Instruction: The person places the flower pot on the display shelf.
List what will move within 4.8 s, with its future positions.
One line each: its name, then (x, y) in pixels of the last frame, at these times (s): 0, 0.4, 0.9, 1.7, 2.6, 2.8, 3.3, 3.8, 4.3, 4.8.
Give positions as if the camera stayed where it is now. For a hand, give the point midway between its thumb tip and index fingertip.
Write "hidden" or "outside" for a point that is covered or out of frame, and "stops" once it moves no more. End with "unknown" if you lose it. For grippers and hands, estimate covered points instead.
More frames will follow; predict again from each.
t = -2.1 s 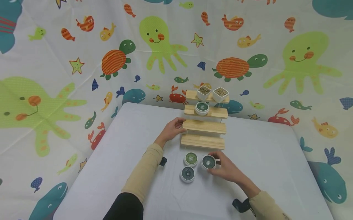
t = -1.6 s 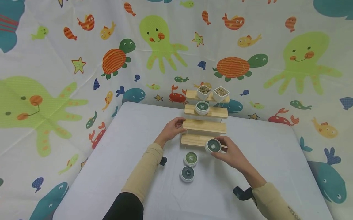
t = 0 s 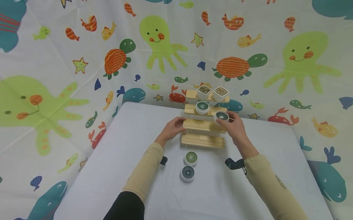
round white pot with dark green succulent: (222, 117) (220, 114) (219, 111) stops
right hand: (219, 116) (217, 113) (217, 111) (217, 108) (223, 113) (223, 117) (220, 120) (215, 126) (205, 134) (200, 139)

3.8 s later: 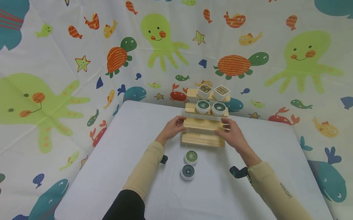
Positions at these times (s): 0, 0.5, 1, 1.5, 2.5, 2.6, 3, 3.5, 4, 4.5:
right hand: (216, 125) (206, 133) (201, 138) (197, 142) (192, 153) (192, 153) (191, 155) (190, 156) stops

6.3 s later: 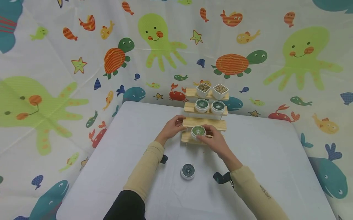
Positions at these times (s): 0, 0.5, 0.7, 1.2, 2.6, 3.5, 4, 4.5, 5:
round white pot with light green succulent: (198, 132) (200, 125) (201, 123) stops
right hand: (196, 131) (198, 124) (199, 122) (200, 120) (199, 120) (199, 119) (203, 123) (204, 134) (200, 143)

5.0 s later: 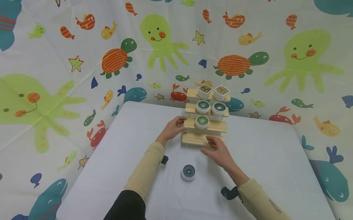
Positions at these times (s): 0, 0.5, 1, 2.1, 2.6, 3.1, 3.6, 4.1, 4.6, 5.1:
round white pot with blue-green succulent: (189, 172) (189, 172) (189, 172) (189, 172) (189, 172) (191, 165) (198, 153) (205, 142) (214, 131) (218, 125)
right hand: (201, 144) (197, 151) (192, 161) (187, 172) (186, 172) (189, 165) (195, 153) (203, 142) (212, 130) (217, 123)

